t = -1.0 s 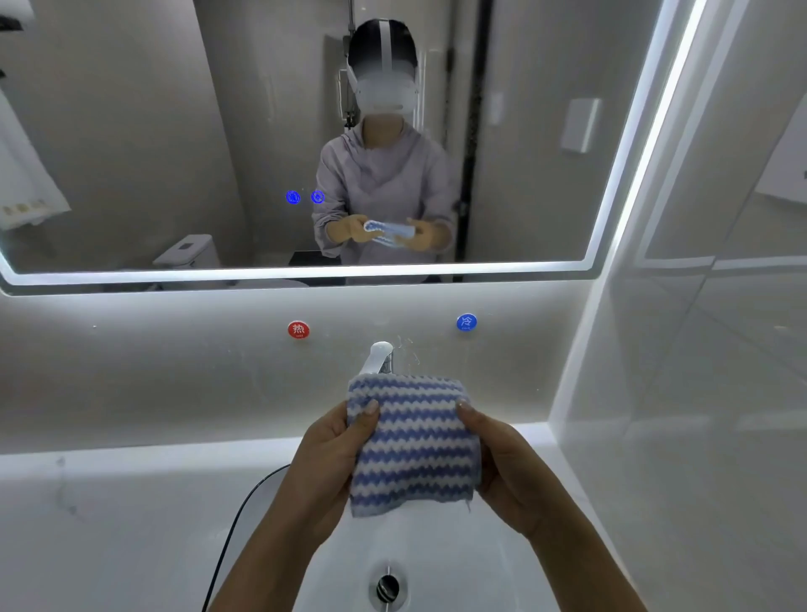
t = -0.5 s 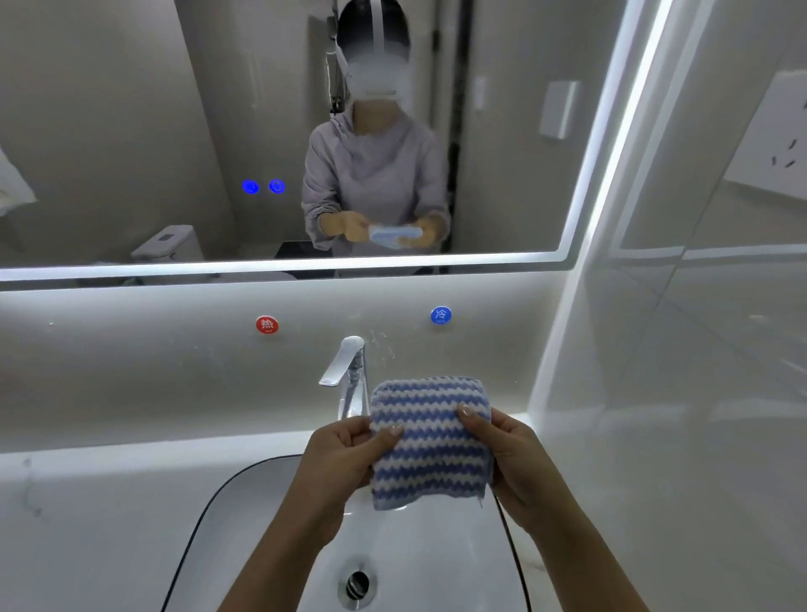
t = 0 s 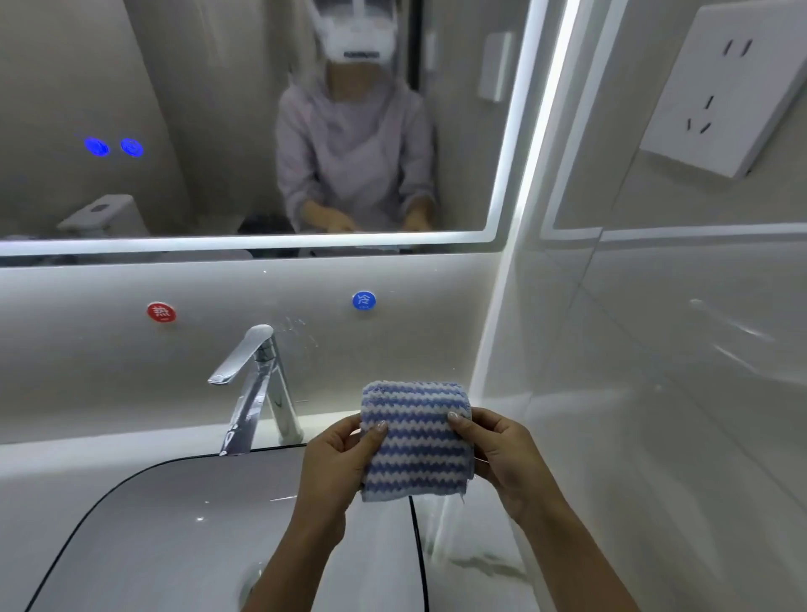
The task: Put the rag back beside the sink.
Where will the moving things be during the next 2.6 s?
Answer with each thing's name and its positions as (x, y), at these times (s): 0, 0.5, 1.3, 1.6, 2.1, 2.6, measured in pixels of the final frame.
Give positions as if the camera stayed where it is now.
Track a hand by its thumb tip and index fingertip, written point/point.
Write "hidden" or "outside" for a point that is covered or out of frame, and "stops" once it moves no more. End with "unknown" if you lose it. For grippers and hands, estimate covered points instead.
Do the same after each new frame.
blue and white zigzag rag: (416, 440) (450, 424) (448, 460) (447, 472) stops
left hand: (385, 425)/(382, 415) (426, 407)/(427, 404) (424, 447)/(431, 453) (423, 465)/(429, 473) (428, 464)/(408, 448) (442, 496)/(419, 462)
right hand: (450, 417)/(444, 414) (475, 407)/(471, 405) (461, 450)/(458, 455) (464, 459)/(460, 461) (460, 470)/(469, 442) (460, 489)/(479, 459)

